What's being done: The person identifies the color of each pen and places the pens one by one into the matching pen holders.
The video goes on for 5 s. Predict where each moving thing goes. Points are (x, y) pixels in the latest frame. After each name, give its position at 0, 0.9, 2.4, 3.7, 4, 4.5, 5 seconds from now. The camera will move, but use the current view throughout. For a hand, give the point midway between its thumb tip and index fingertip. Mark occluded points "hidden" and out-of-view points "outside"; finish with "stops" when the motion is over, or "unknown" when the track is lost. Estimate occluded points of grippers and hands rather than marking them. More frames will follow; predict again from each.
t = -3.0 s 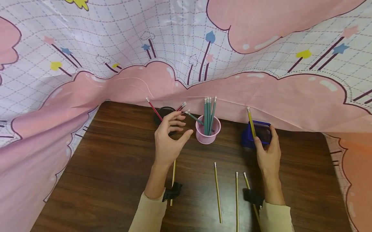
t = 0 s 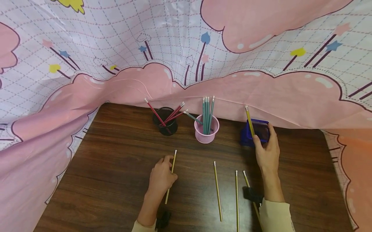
yellow pencil: (171, 177) (179, 170) (205, 144) (221, 126) (225, 124) (231, 119) (233, 116)
left hand: (177, 166) (183, 160) (208, 134) (224, 117) (226, 114) (232, 110) (234, 106)

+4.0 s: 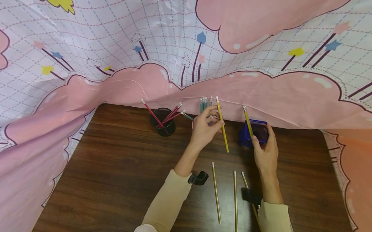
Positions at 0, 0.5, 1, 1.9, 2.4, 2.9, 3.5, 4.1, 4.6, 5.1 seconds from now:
yellow pencil: (223, 125) (229, 120) (231, 116) (239, 110) (247, 115) (248, 122) stops
left hand: (224, 115) (230, 111) (232, 107) (239, 103) (248, 110) (250, 110) (251, 122) (251, 127) stops
right hand: (262, 129) (262, 129) (263, 130) (263, 130) (263, 130) (263, 130) (263, 129) (268, 134) (271, 143) (260, 153)

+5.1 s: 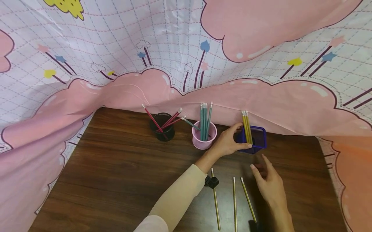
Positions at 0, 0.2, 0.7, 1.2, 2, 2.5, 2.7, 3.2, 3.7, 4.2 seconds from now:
yellow pencil: (250, 205) (250, 205) (251, 206) (249, 203) (255, 195) (260, 177) (266, 171) (267, 162) (271, 144) (270, 130)
right hand: (259, 158) (252, 164) (245, 181) (246, 178) (261, 167) (272, 152) (277, 146) (280, 138) (285, 120) (285, 108)

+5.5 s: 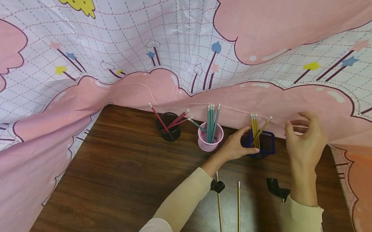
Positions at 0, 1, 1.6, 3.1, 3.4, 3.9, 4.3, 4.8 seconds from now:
yellow pencil: (239, 208) (239, 208) (239, 208) (241, 211) (243, 211) (240, 211) (240, 209) (251, 197)
right hand: (294, 116) (282, 141) (273, 156) (242, 182) (242, 183) (243, 183) (247, 181) (262, 169)

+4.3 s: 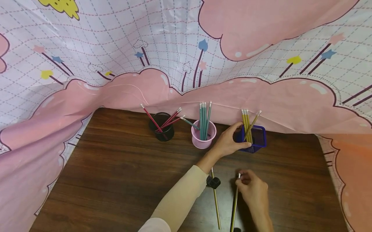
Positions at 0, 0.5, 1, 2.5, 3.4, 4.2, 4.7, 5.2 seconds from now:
yellow pencil: (235, 204) (246, 191) (250, 180) (270, 140) (275, 120) (264, 132) stops
right hand: (241, 175) (255, 163) (263, 154) (289, 116) (295, 98) (284, 114) (254, 146) (246, 159)

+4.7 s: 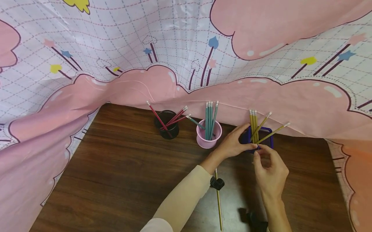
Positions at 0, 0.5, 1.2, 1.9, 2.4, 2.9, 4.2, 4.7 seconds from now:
yellow pencil: (219, 199) (219, 199) (219, 199) (222, 200) (223, 200) (224, 199) (253, 174) (265, 160)
right hand: (260, 148) (252, 161) (237, 173) (225, 181) (226, 180) (229, 179) (262, 157) (275, 142)

